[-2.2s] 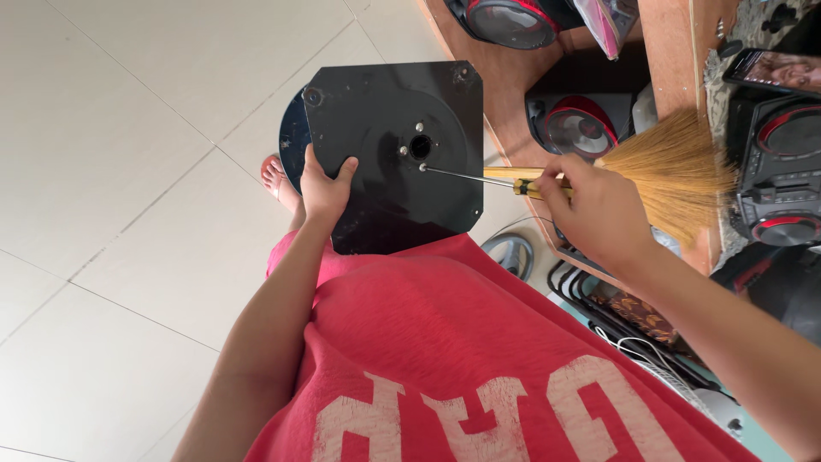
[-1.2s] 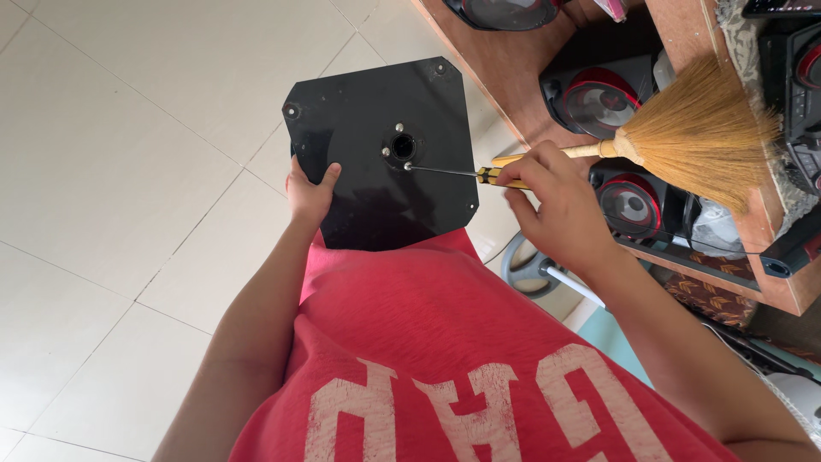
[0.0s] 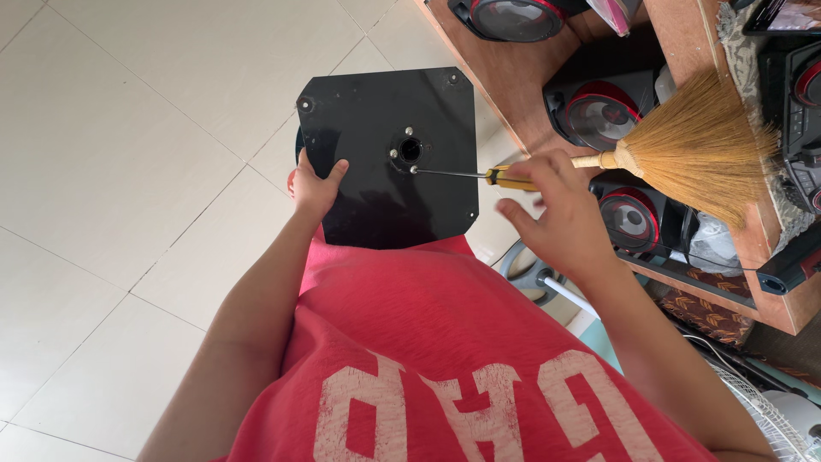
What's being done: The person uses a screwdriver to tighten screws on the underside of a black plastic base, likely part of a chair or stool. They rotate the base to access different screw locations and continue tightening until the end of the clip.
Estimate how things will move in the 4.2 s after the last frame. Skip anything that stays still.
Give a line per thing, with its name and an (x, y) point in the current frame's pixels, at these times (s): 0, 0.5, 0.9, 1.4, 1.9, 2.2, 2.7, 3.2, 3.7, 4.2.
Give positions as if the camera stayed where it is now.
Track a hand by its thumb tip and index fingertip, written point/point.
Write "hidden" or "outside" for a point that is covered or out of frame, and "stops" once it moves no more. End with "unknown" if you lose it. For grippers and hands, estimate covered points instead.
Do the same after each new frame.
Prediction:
yellow and black screwdriver: (491, 176) (493, 192) (492, 191) (481, 227) (425, 224) (422, 213) stops
small silver screw: (414, 169) (411, 178) (402, 183) (417, 181) stops
right hand: (506, 194)/(513, 173) (516, 190)/(528, 176) (512, 189)/(518, 181) (515, 244)/(512, 235) (453, 235)/(452, 221) (424, 190)/(433, 185) (416, 183)/(417, 175) (412, 184)/(414, 178) (415, 186)/(416, 182) (410, 182)/(417, 177)

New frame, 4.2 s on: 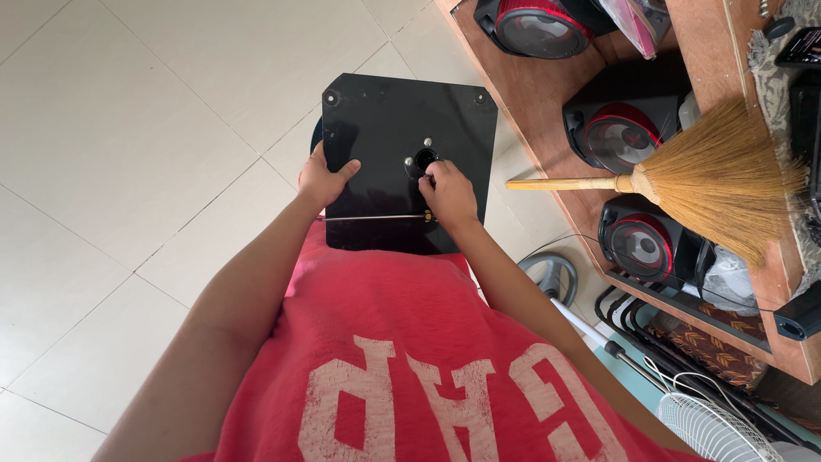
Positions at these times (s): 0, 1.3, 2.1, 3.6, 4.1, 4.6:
black square base plate: (408, 163) (394, 173) (390, 170) (379, 167) (376, 166) (393, 169)
yellow and black screwdriver: (427, 216) (418, 220) (417, 217) (437, 206) (443, 206) (526, 175)
small silver screw: (427, 177) outside outside stops
left hand: (358, 165)/(336, 143) (347, 168)/(329, 157) (343, 167)/(327, 161) (337, 173)/(319, 169) (337, 171)/(319, 167) (342, 179)/(322, 165)
right hand: (421, 179)/(428, 175) outside (766, 19)/outside (459, 218)/(452, 188) (466, 214)/(467, 198) (545, 186)/(537, 165)

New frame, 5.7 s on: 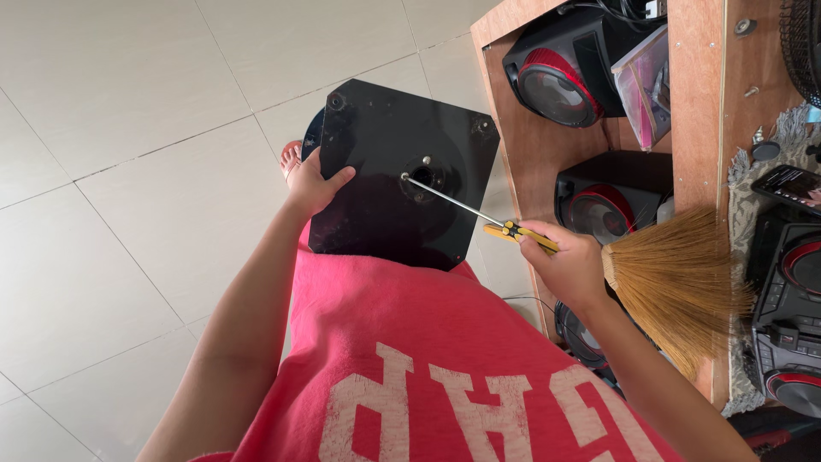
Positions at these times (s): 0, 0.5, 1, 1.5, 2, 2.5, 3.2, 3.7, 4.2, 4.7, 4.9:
black square base plate: (404, 175) (405, 173) (407, 172) (409, 166) (414, 157) (411, 155) (416, 154) (424, 158) (423, 156) stops
yellow and black screwdriver: (508, 228) (514, 227) (508, 224) (485, 202) (496, 192) (502, 183) (519, 183) (505, 184) (511, 194) (510, 183) (510, 183)
left hand: (352, 172)/(339, 152) (354, 170)/(338, 151) (356, 172)/(333, 144) (360, 166)/(334, 139) (366, 161)/(342, 133) (366, 161)/(343, 133) (369, 158)/(338, 128) (386, 160)/(357, 129) (383, 163)/(365, 137) stops
right hand: (523, 241)/(523, 222) (527, 238)/(527, 220) (519, 233)/(520, 216) (501, 199)/(495, 206) (500, 205)/(515, 221) (506, 194)/(530, 213) (521, 195)/(554, 201) (499, 189)/(527, 210) (510, 194)/(526, 217) (509, 182)/(536, 209) (508, 182)/(536, 210)

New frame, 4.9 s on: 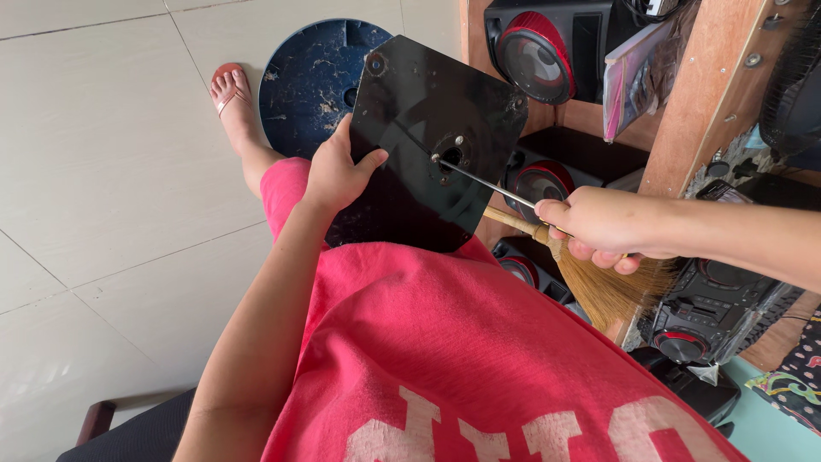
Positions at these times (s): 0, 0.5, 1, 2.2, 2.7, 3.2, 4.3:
black square base plate: (431, 148) (431, 146) (438, 143) (417, 154) (399, 145) (398, 141) (405, 151)
yellow and black screwdriver: (540, 209) (541, 210) (566, 203) (581, 241) (602, 243) (615, 249) (576, 237)
left hand: (387, 152)/(365, 116) (385, 156)/(359, 116) (388, 151)/(362, 109) (365, 139)/(349, 99) (354, 136)/(332, 102) (354, 134)/(333, 100) (350, 145)/(329, 103)
right hand: (540, 208)/(563, 242) (541, 210)/(568, 244) (561, 218)/(595, 219) (594, 244)/(604, 234) (603, 257)/(614, 253) (608, 268)/(627, 255) (592, 244)/(606, 232)

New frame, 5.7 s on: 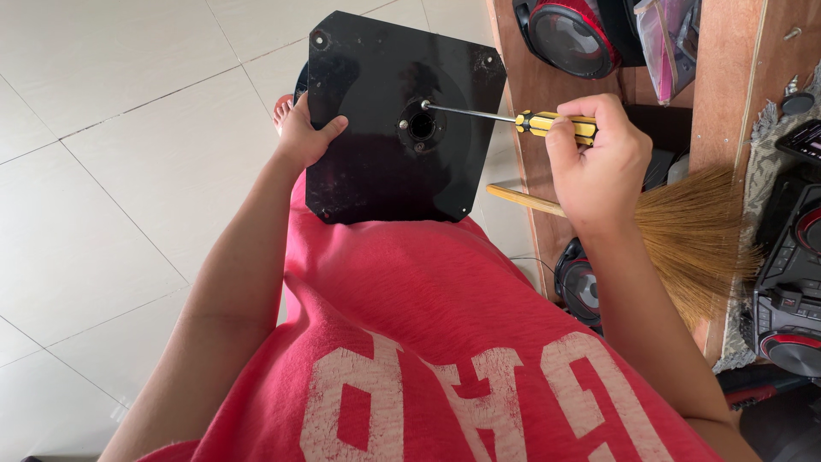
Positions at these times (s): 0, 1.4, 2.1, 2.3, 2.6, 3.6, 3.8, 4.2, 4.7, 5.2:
black square base plate: (403, 123) (403, 118) (398, 106) (398, 103) (395, 99) (398, 98) (394, 97) (395, 95) (391, 94) (389, 92)
yellow and black screwdriver: (523, 122) (512, 125) (515, 106) (512, 104) (518, 102) (512, 91) (511, 90) (504, 87) (506, 90) (515, 94)
left hand: (345, 124)/(320, 93) (346, 121)/(325, 91) (347, 107)/(330, 77) (346, 109)/(330, 80) (346, 107)/(330, 77) (353, 110)/(336, 83) (350, 109)/(330, 73) (349, 109)/(332, 81) stops
right hand: (560, 115)/(568, 117) (537, 125)/(547, 122) (524, 103)/(518, 140) (513, 99)/(524, 132) (515, 116)/(546, 127) (510, 75)/(518, 111) (506, 89)/(531, 116) (501, 91)/(531, 115) (501, 93)/(536, 120) (514, 96)/(554, 125)

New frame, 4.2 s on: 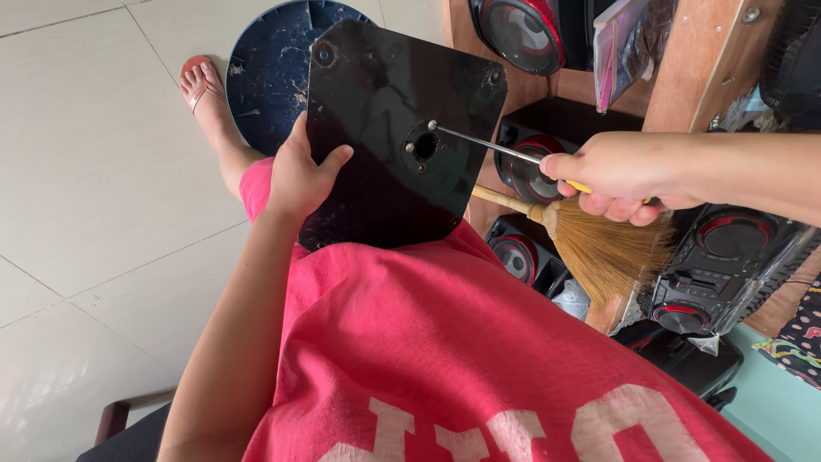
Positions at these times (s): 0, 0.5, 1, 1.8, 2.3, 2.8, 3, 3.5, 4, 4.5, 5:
black square base plate: (403, 136) (399, 134) (397, 132) (415, 139) (418, 137) (402, 136) (405, 148) (414, 161) (420, 155) (433, 152) (443, 148)
yellow and black screwdriver: (546, 164) (546, 166) (548, 165) (575, 182) (596, 154) (594, 186) (599, 186) (564, 209) (575, 205) (570, 202) (559, 214)
left hand: (348, 148)/(325, 110) (344, 149)/(322, 113) (341, 150)/(320, 115) (362, 151)/(326, 112) (365, 149)/(328, 118) (356, 149)/(312, 126) (360, 161)/(315, 137) (365, 167)/(329, 153) (372, 159)/(334, 138) (386, 157)/(330, 117) (472, 180)/(492, 170)
right hand: (543, 168)/(574, 199) (542, 170)/(575, 202) (549, 169)/(584, 202) (584, 179)/(564, 185) (674, 147)/(665, 147) (648, 232)/(629, 240) (659, 233)/(639, 242) (620, 267)/(602, 263) (615, 261)/(611, 262) (607, 258)/(606, 257) (576, 274)/(589, 269)

